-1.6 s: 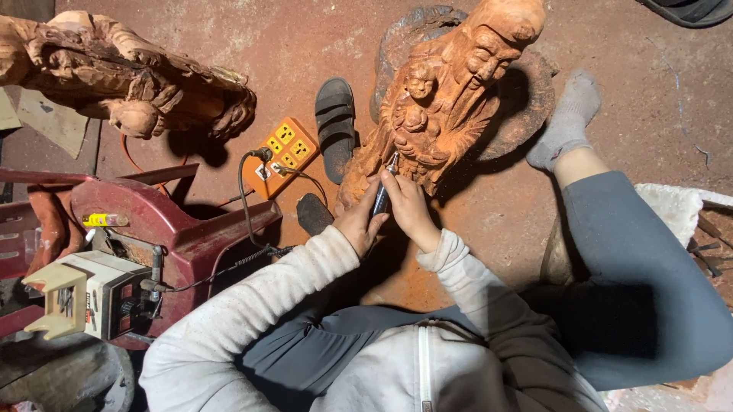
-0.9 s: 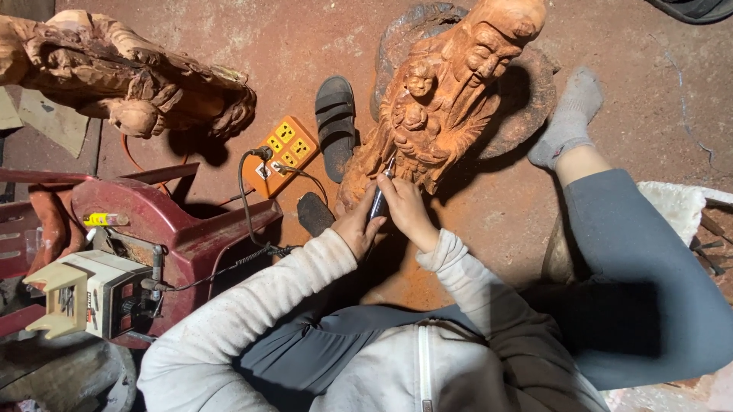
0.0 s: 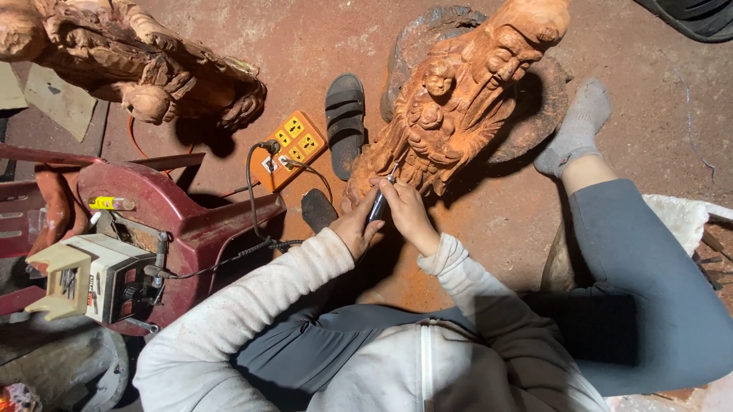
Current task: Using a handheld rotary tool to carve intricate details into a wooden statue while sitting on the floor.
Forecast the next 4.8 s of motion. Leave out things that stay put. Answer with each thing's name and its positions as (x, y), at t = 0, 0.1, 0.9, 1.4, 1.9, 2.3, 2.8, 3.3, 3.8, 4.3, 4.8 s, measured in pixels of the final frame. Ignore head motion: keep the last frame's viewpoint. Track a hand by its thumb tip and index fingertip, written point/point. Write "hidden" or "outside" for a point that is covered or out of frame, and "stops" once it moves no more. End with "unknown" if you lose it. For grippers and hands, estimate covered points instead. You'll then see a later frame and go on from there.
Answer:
dark blue rotary carving handpiece: (377, 206) (377, 205) (381, 217) (383, 213) (383, 213) (383, 213) (397, 205) (403, 198) stops
left hand: (382, 222)/(379, 186) (382, 224)/(376, 188) (393, 228)/(384, 191) (393, 225)/(385, 187) (395, 227)/(387, 190) (394, 227)/(386, 189) (404, 221)/(400, 183) (408, 214)/(405, 177) (408, 215)/(406, 179) (405, 217)/(404, 183) (401, 216)/(398, 179)
right hand: (381, 181)/(375, 201) (379, 182)/(376, 201) (378, 188)/(383, 209) (382, 183)/(387, 206) (380, 183)/(384, 206) (380, 183)/(387, 208) (399, 181)/(399, 203) (407, 172)/(409, 195) (409, 173)/(410, 196) (404, 174)/(409, 198) (401, 173)/(409, 200)

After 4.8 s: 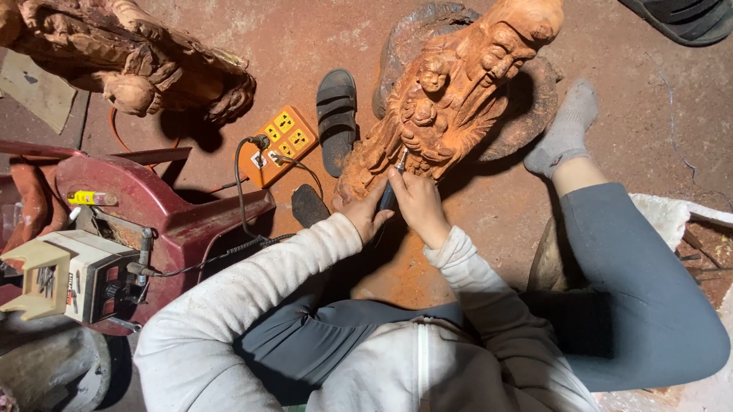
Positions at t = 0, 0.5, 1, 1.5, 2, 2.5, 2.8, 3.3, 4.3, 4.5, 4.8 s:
right hand: (391, 171)/(399, 197) (393, 172)/(396, 199) (396, 172)/(400, 198) (396, 171)/(400, 199) (396, 172)/(399, 197) (393, 174)/(396, 199) (397, 173)/(398, 198) (396, 185)/(401, 208) stops

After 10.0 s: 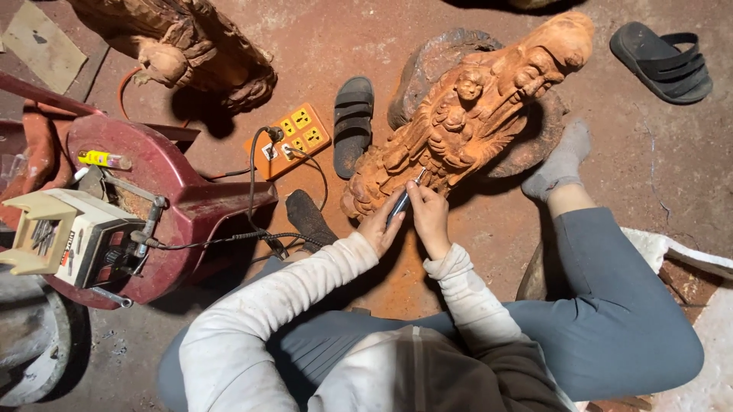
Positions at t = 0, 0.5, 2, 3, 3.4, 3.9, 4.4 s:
dark blue rotary carving handpiece: (400, 204) (400, 203) (392, 205) (66, 221) (45, 228) (54, 251) (54, 251)
left hand: (404, 216)/(407, 188) (402, 216)/(403, 188) (388, 225)/(388, 189) (79, 244)/(52, 226) (60, 254)/(7, 235) (159, 254)/(158, 253) (165, 233)/(163, 237)
right hand: (409, 184)/(405, 201) (409, 185)/(406, 189) (402, 181)/(395, 196) (361, 213)/(352, 224) (351, 217)/(344, 224) (350, 226)/(347, 234) (425, 289)/(418, 285)

